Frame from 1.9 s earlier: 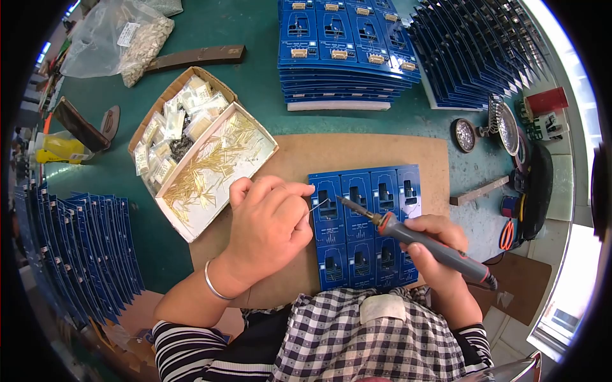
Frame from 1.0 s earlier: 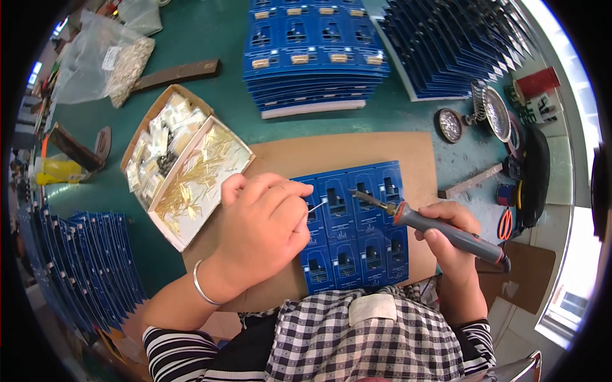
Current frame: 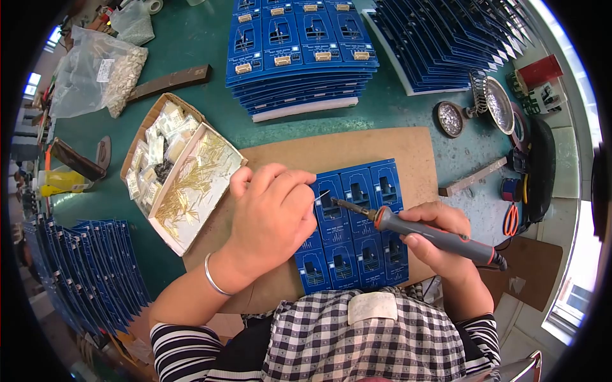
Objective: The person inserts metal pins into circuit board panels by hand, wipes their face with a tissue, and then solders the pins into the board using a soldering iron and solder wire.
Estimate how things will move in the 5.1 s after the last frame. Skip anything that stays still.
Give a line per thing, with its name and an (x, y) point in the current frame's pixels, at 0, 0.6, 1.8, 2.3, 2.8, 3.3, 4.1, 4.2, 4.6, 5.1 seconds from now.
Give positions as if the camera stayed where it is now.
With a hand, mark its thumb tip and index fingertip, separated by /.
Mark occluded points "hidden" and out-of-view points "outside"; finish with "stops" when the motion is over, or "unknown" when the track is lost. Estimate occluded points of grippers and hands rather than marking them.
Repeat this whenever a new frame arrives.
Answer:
grey and red soldering iron: (415, 231) (430, 237) (452, 223) (443, 222) (444, 221) (471, 217) (470, 217) (469, 217) (477, 216) (471, 225)
thin silver solder wire: (319, 197) (319, 203) hidden (357, 197) (358, 192) (371, 188) (391, 183) (390, 183) (387, 198) (390, 188)
left hand: (300, 206)/(302, 207) (299, 213)/(301, 212) (339, 211)/(343, 211) (340, 204)/(347, 203) (341, 201)/(350, 196) (359, 196)/(364, 199) (373, 187)/(380, 188) (373, 186)/(379, 187) (365, 198)/(371, 197) (371, 189)/(375, 189)
right hand: (403, 242)/(402, 217) (413, 243)/(423, 219) (442, 232)/(438, 211) (434, 232)/(431, 210) (433, 233)/(432, 210) (462, 222)/(460, 203) (458, 225)/(457, 203) (457, 224)/(457, 203) (470, 225)/(469, 203) (460, 233)/(461, 211)

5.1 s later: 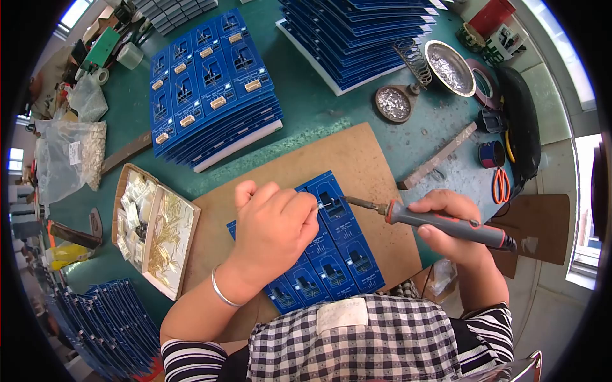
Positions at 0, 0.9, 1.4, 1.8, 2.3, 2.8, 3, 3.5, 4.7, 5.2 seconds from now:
grey and red soldering iron: (429, 222) (432, 210) (429, 231) (425, 256) (415, 250) (414, 249) (414, 248) (416, 247) (467, 191) (394, 273)
thin silver solder wire: (325, 205) (338, 259) (327, 252) (327, 220) (327, 219) (330, 219) (330, 218) (333, 218) hidden (296, 235)
left hand: (307, 211)/(307, 212) (325, 264)/(323, 259) (313, 261)/(309, 259) (308, 226)/(310, 224) (310, 225)/(314, 219) (312, 227)/(318, 218) (310, 228)/(318, 218) (309, 222)/(319, 218) (35, 139)/(32, 120) (282, 237)/(280, 235)
right hand: (418, 233)/(414, 209) (427, 268)/(425, 215) (427, 265)/(421, 242) (425, 273)/(418, 252) (412, 266)/(402, 245) (412, 265)/(403, 241) (413, 265)/(402, 241) (416, 263)/(403, 238) (460, 198)/(465, 174) (393, 288)/(387, 269)

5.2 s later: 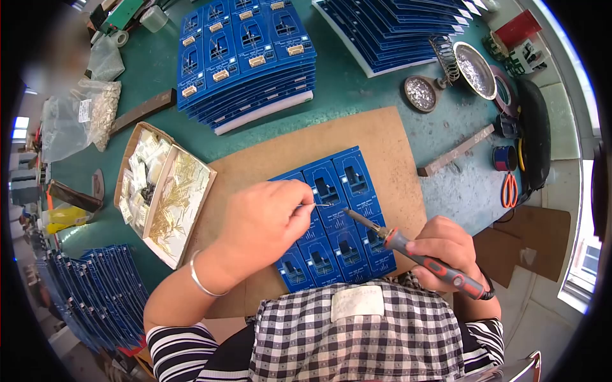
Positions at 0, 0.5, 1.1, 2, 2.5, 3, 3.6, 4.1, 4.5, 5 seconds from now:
grey and red soldering iron: (415, 253) (403, 253) (400, 248) (381, 260) (368, 257) (368, 255) (368, 256) (355, 266) (363, 271) (335, 283)
thin silver solder wire: (320, 205) (323, 203) (327, 203) (290, 220) (292, 216) (294, 216) (311, 253) (328, 287) (250, 259) (258, 232)
left hand: (306, 207)/(304, 203) (306, 208)/(309, 206) (308, 210)/(315, 202) (275, 223)/(274, 221) (280, 221)/(278, 217) (281, 220)/(283, 215) (276, 215)/(284, 211) (321, 293)/(319, 286) (234, 268)/(233, 264) (242, 234)/(241, 234)
right hand: (411, 269)/(409, 248) (400, 269)/(396, 248) (401, 265)/(392, 240) (380, 279)/(373, 255) (371, 276)/(359, 251) (370, 275)/(359, 252) (371, 275)/(359, 251) (340, 315)/(339, 295) (354, 297)/(351, 273) (336, 299)/(324, 277)

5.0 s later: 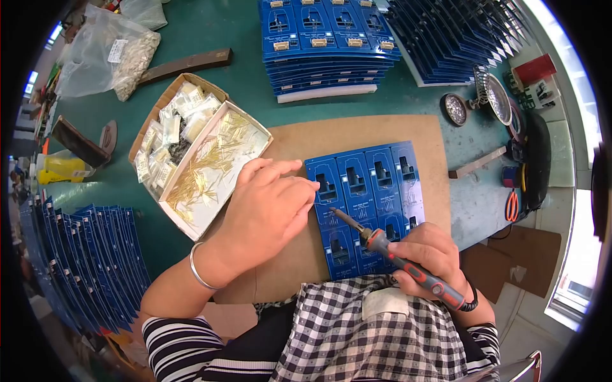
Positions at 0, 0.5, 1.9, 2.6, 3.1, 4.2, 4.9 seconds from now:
grey and red soldering iron: (398, 257) (394, 250) (420, 280) (412, 285) (450, 273) (423, 276) (433, 275)
thin silver solder wire: (320, 203) (321, 200) (334, 259) (335, 256) (321, 256) (319, 263) (317, 264)
left hand: (299, 205)/(303, 203) (302, 203)/(307, 199) (321, 266)/(323, 267) (326, 262)/(329, 260) (313, 265)/(311, 264) (306, 266)/(305, 271) (304, 269)/(302, 273)
right hand: (393, 275)/(391, 248) (391, 269)/(389, 239) (406, 283)/(412, 265) (400, 293)/(407, 273) (451, 283)/(451, 261) (419, 282)/(420, 264) (427, 278)/(435, 261)

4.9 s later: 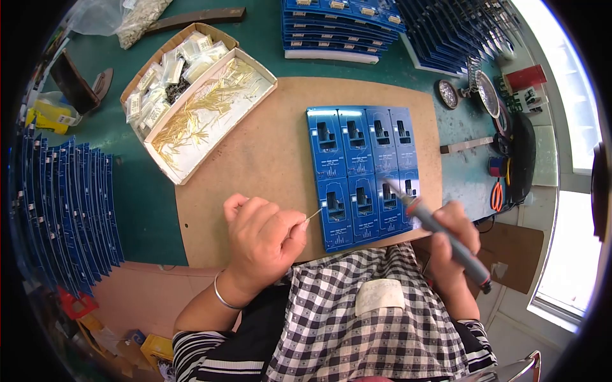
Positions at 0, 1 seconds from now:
grey and red soldering iron: (436, 232) (486, 123)
right hand: (431, 235)/(436, 218) (492, 116)/(482, 115)

